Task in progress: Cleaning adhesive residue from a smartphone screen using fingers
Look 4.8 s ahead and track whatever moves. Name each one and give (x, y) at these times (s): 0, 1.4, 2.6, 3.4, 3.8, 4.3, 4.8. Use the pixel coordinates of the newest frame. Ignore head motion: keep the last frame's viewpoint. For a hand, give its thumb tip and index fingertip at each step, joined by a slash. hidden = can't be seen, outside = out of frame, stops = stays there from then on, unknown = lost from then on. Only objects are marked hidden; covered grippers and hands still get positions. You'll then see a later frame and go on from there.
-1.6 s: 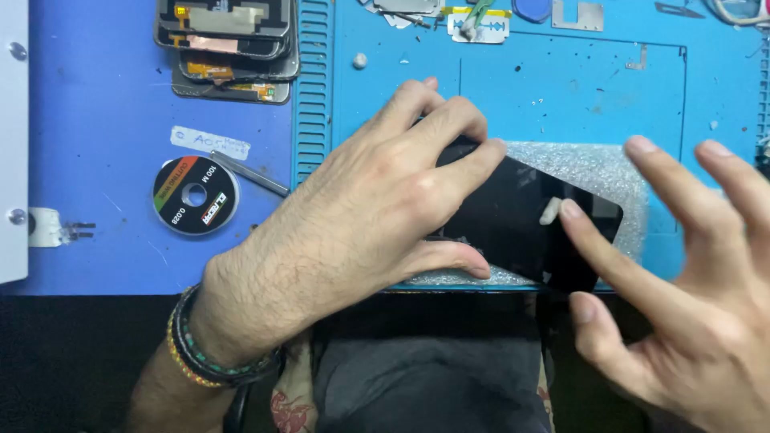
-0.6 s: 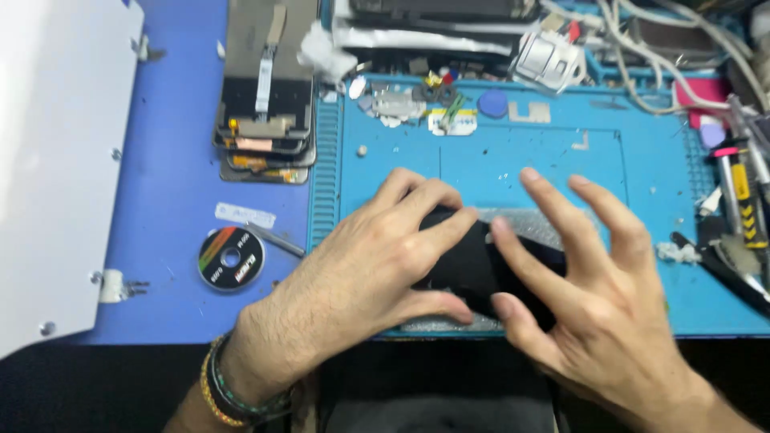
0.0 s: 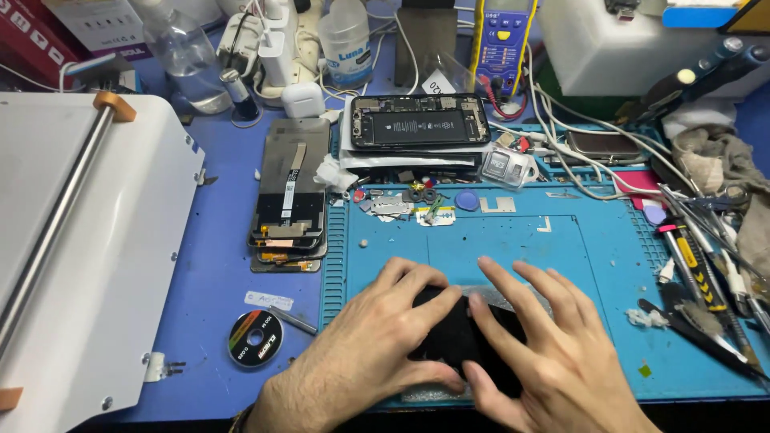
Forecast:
small whitish adhesive wad: (469, 312) (467, 318) (465, 320) (494, 332) (492, 310) (472, 311) (472, 314)
left hand: (464, 382)/(458, 299) (463, 392)/(461, 303) (459, 398)/(446, 307) (464, 393)/(456, 297) (461, 396)/(452, 298) stops
right hand: (466, 366)/(470, 301) (474, 367)/(472, 310) (487, 363)/(474, 317) (521, 350)/(510, 319) (510, 314)/(497, 303) (480, 350)/(474, 301) (482, 351)/(474, 306)

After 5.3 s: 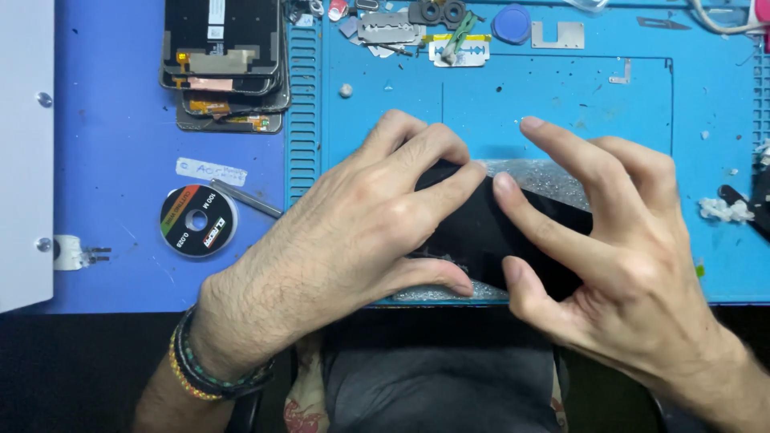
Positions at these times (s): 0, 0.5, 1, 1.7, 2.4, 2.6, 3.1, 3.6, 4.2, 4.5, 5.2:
black smartphone screen: (486, 232) (487, 232) (491, 234) (500, 237) (502, 240) stops
left hand: (466, 298)/(474, 177) (470, 299)/(481, 175) (472, 301)/(490, 171) (482, 298)/(490, 176) (484, 297)/(495, 174) (484, 294)/(497, 171) (485, 295)/(500, 171) (484, 294)/(498, 171) (480, 295)/(491, 174) (477, 296)/(489, 176) (484, 298)/(496, 172)
right hand: (511, 249)/(499, 188) (508, 249)/(499, 186) (519, 250)/(507, 197) (558, 254)/(530, 202) (541, 247)/(508, 191) (600, 270)/(570, 214) (547, 270)/(536, 195) (547, 266)/(531, 193) (527, 280)/(541, 204) (509, 262)/(534, 192) (565, 267)/(541, 204)

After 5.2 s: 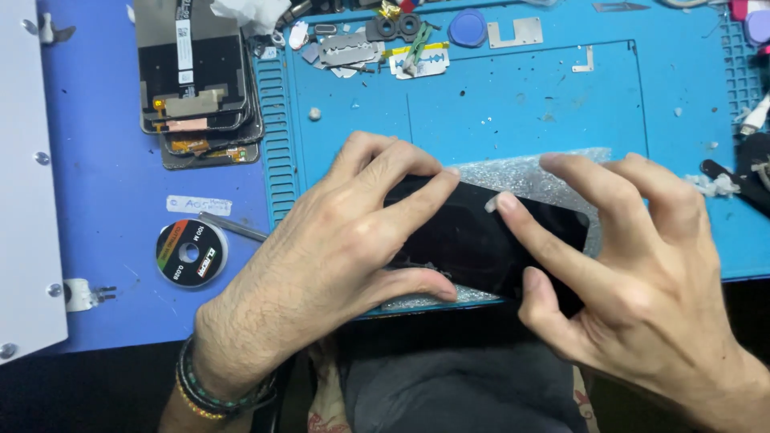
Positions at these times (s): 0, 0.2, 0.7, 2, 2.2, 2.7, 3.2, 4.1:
black smartphone screen: (473, 239) (474, 238) (472, 239) (456, 234) (449, 230) (451, 230) (464, 235) (468, 234)
left hand: (461, 298)/(453, 177) (461, 296)/(452, 173) (461, 297)/(454, 180) (463, 315)/(446, 111) (461, 311)/(438, 111) (463, 312)/(440, 108) (464, 312)/(440, 107) (471, 311)/(444, 110)
right hand: (539, 260)/(504, 202) (544, 261)/(501, 204) (523, 267)/(490, 206) (497, 234)/(462, 176) (478, 229)/(448, 171) (499, 237)/(462, 191) (560, 244)/(513, 195) (501, 238)/(484, 176)

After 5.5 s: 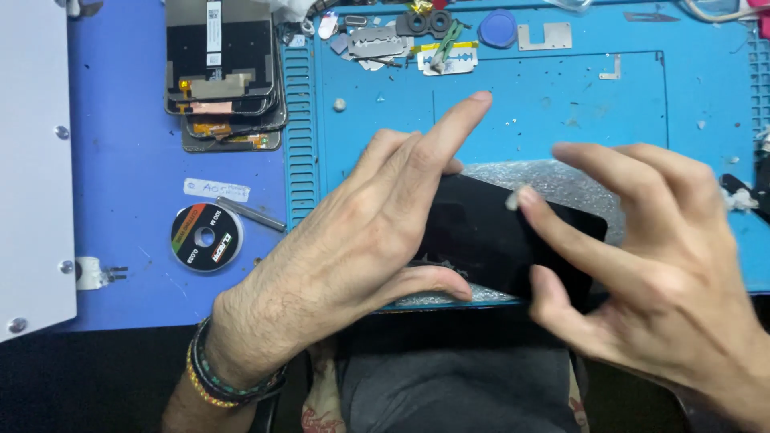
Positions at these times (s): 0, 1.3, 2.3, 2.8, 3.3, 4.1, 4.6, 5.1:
black smartphone screen: (486, 238) (487, 238) (489, 237) (487, 240) (474, 242) (441, 227) (445, 225) (437, 230)
small whitish adhesive wad: (514, 198) hidden (515, 203) (515, 207) (493, 189) (465, 169) (467, 180) (447, 169)
left hand: (480, 318)/(475, 109) (483, 316)/(476, 114) (482, 316)/(474, 113) (481, 319)/(473, 111) (475, 319)/(464, 119) (432, 295)/(396, 107) (427, 298)/(393, 115) (432, 296)/(390, 111)
right hand: (537, 265)/(525, 199) (549, 264)/(516, 200) (561, 272)/(523, 200) (567, 269)/(522, 203) (566, 257)/(541, 195) (486, 240)/(453, 182) (498, 258)/(464, 214) (460, 228)/(426, 180)

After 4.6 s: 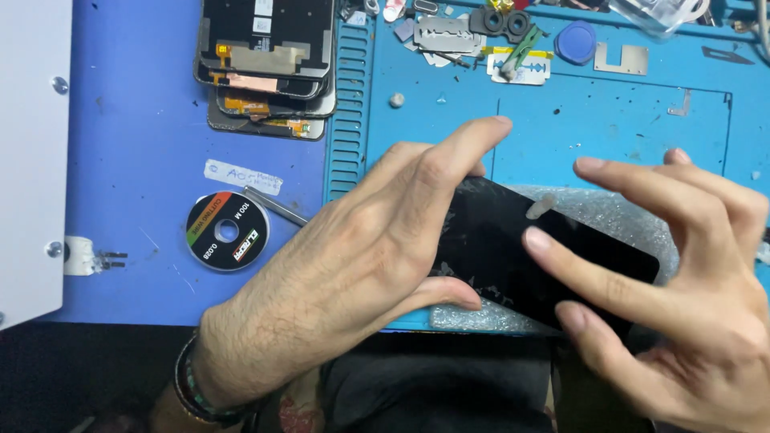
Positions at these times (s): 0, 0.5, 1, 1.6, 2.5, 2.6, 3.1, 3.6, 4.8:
black smartphone screen: (520, 255) (509, 259) (506, 260) (515, 272) (501, 264) (509, 266) (614, 359) (638, 385) (616, 353)
small whitish adhesive wad: (540, 206) (520, 190) (521, 190) (548, 213) (512, 190) (531, 198) (638, 239) (692, 319) (625, 281)
left hand: (472, 324)/(494, 129) (477, 322)/(493, 124) (474, 320)/(497, 119) (476, 322)/(492, 130) (474, 320)/(493, 130) (478, 322)/(492, 134) (557, 344)/(668, 339) (610, 423)/(608, 417) (614, 349)/(619, 318)
right hand: (565, 294)/(534, 242) (523, 255)/(494, 199) (532, 257)/(495, 200) (583, 246)/(563, 211) (524, 256)/(493, 192) (560, 251)/(528, 207) (643, 282)/(659, 232) (689, 347)/(712, 313) (630, 291)/(639, 278)

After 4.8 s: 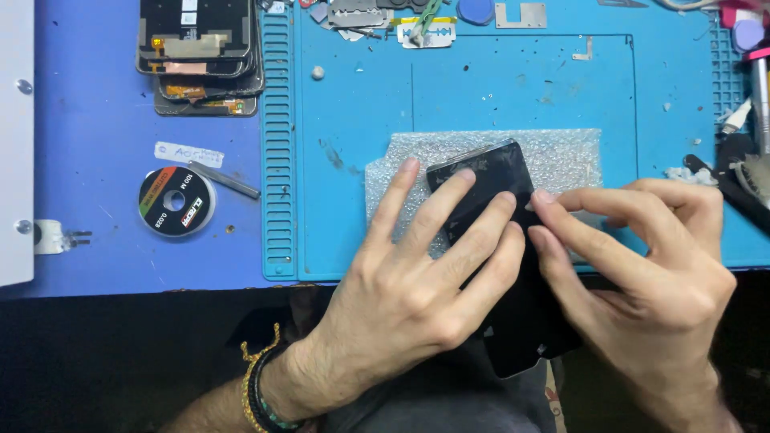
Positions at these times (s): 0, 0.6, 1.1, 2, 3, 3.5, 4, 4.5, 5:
black smartphone screen: (508, 259) (508, 252) (505, 250) (504, 251) (508, 252) (509, 245) stops
small whitish adhesive wad: (531, 204) (526, 202) (519, 186) (520, 194) (516, 178) (512, 166) (508, 157) (505, 159) (501, 161)
left hand: (500, 252)/(512, 229) (502, 233)/(506, 225) (504, 233)/(503, 228) (493, 231)/(502, 226) (501, 230)/(505, 231) stops
right hand: (538, 214)/(539, 198) (553, 247)/(529, 204) (537, 231)/(525, 173) (544, 249)/(525, 197) (540, 222)/(524, 168) (530, 217)/(519, 154) (535, 196)/(512, 140) (522, 205)/(504, 146) (535, 212)/(510, 155)

